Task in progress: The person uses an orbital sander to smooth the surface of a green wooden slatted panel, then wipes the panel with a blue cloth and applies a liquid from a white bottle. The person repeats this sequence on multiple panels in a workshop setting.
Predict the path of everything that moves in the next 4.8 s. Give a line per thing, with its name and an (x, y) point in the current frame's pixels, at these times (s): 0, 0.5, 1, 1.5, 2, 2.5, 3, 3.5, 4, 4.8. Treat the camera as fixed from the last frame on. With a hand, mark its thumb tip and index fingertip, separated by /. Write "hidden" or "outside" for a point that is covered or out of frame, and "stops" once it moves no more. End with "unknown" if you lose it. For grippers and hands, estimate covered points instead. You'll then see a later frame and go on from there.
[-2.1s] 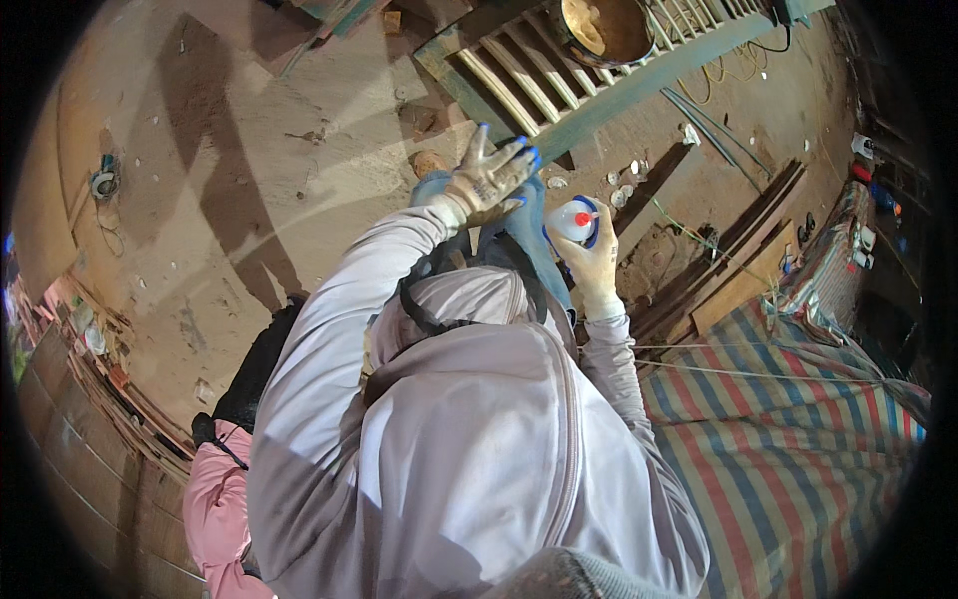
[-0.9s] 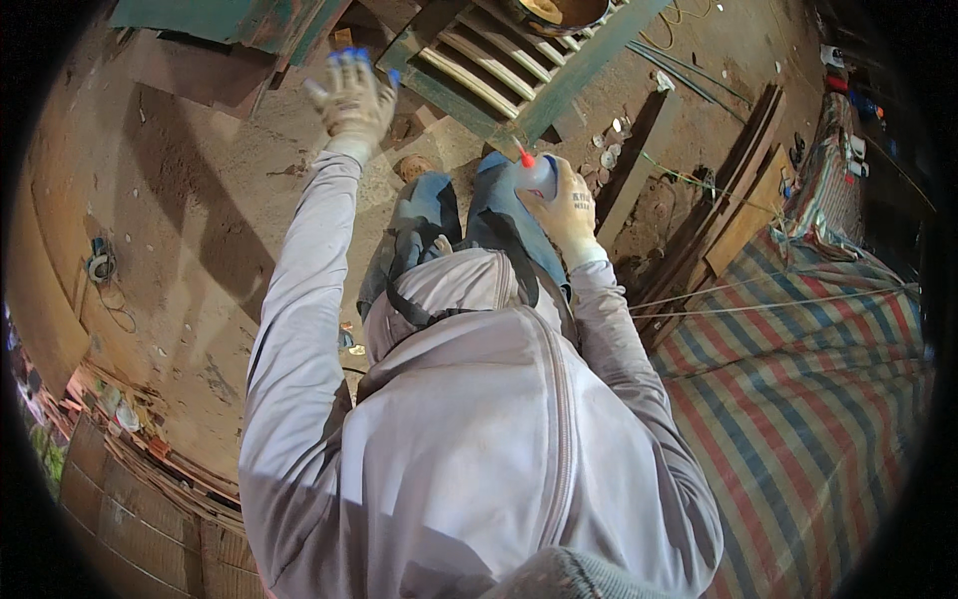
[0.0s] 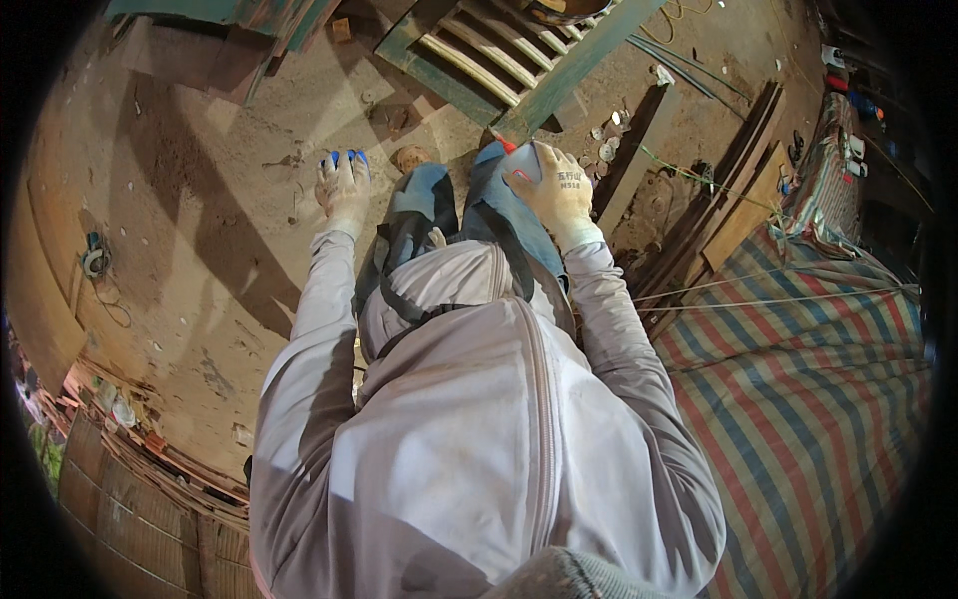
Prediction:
white squeeze bottle with red nozzle: (521, 162) (529, 151) (445, 107) (437, 83) (429, 92) (439, 93) (418, 42) (419, 44) (543, 10) outside
left hand: (359, 158)/(345, 153) (357, 167)/(345, 160) (347, 184)/(337, 177) (335, 210)/(334, 188) (344, 188)/(331, 180) (350, 186)/(338, 182) (359, 180)/(352, 182) (394, 147)/(389, 144) (396, 159)/(377, 137) (356, 186)/(349, 187)
right hand: (508, 178)/(537, 145) (518, 165)/(546, 136) (430, 124)/(471, 99) (420, 100)/(468, 87) (414, 110)/(462, 92) (419, 111)/(469, 88) (409, 57)/(437, 14) (408, 52)/(450, 5) (524, 10)/outside outside

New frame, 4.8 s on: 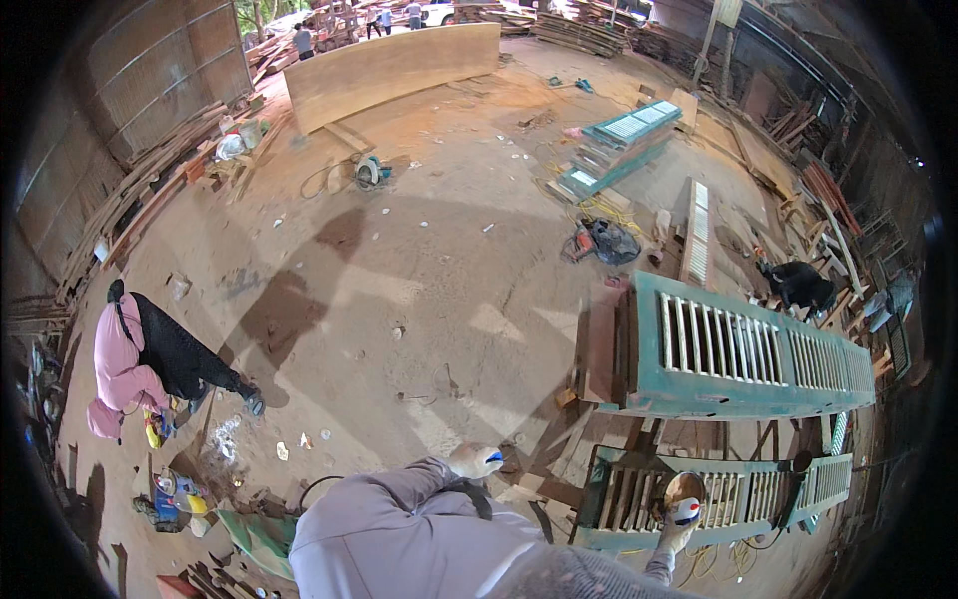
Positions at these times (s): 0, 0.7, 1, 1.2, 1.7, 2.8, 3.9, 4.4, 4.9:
white squeeze bottle with red nozzle: (686, 511) (686, 502) (711, 487) (738, 458) (736, 330) (716, 326) stops
open tin can of brown filler: (683, 491) (675, 503) (697, 491) (721, 463) (717, 340) (703, 341) stops
left hand: (498, 466)/(491, 461) (442, 466)/(438, 459) (420, 472)/(411, 466) (421, 473)/(413, 469) (433, 462)/(421, 461) (451, 452)/(438, 450) (570, 513)/(583, 511) (602, 580)/(606, 574) outside
right hand: (668, 509)/(701, 508) (659, 528)/(684, 520) (683, 525)/(704, 516) (708, 502)/(729, 490) (722, 377)/(748, 351) (706, 372)/(735, 357) (560, 517)/(565, 520) (595, 573)/(600, 575) outside

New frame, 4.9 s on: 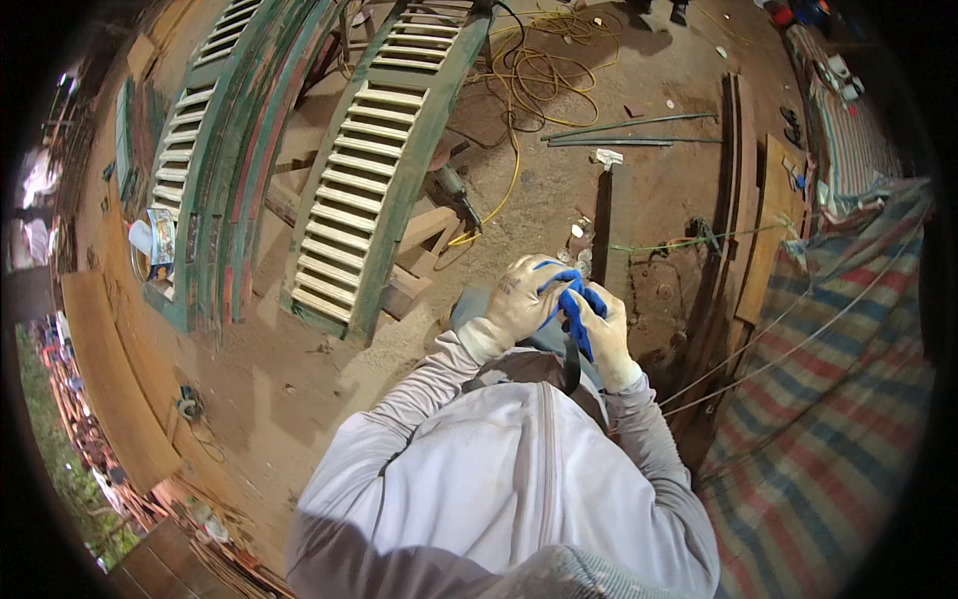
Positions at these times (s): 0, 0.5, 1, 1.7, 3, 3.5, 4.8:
left hand: (566, 290)/(569, 274) (542, 178)/(532, 157) (474, 126)/(438, 111) (497, 131)/(470, 107) (479, 108)/(442, 99) (423, 92)/(398, 94) (432, 93)/(413, 84)
right hand: (564, 293)/(566, 309) (662, 199)/(648, 211) (626, 64)/(627, 72) (570, 37)/(573, 41) (584, 31)/(585, 32) (588, 32)/(592, 35) (543, 45)/(550, 45)

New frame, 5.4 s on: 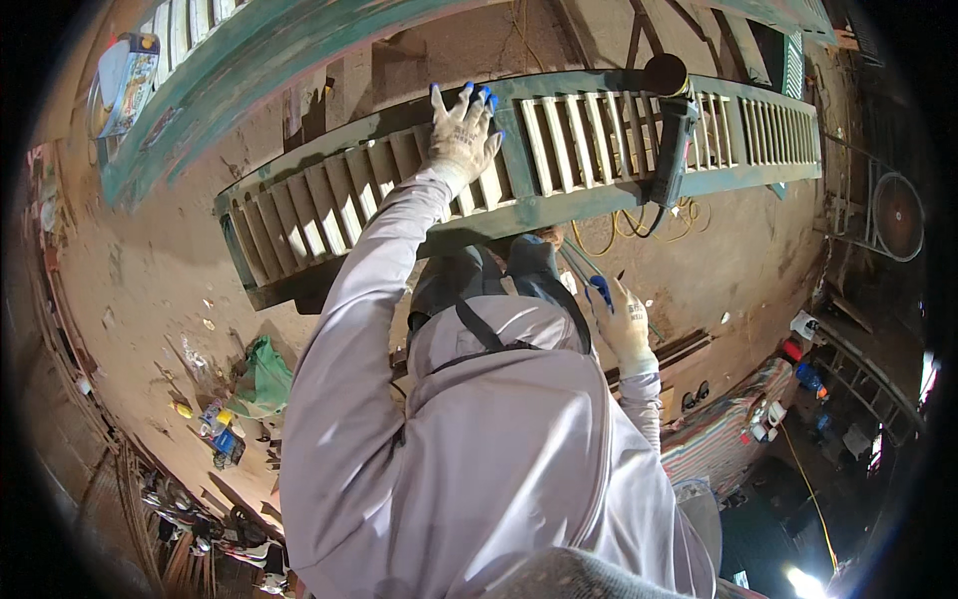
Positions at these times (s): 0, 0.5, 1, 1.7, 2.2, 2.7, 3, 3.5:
white squeeze bottle with red nozzle: (112, 69) (112, 69) (120, 56) (314, 34) (534, 97) (618, 153) (616, 159) (613, 170)
open tin can of brown filler: (127, 84) (127, 84) (127, 84) (127, 84) (132, 77) (145, 74) stops
left hand: (498, 143)/(492, 105) (287, 133)/(273, 134) (139, 49)/(108, 74) (345, 65)/(273, 38) (116, 91)/(101, 102) (131, 101)/(115, 105) stops
right hand: (592, 292)/(601, 285) (582, 259)/(588, 253) (533, 203)/(541, 182) (323, 95)/outside (496, 126)/(534, 61) (592, 161)/(626, 132) (592, 165)/(622, 135) (592, 176)/(621, 150)

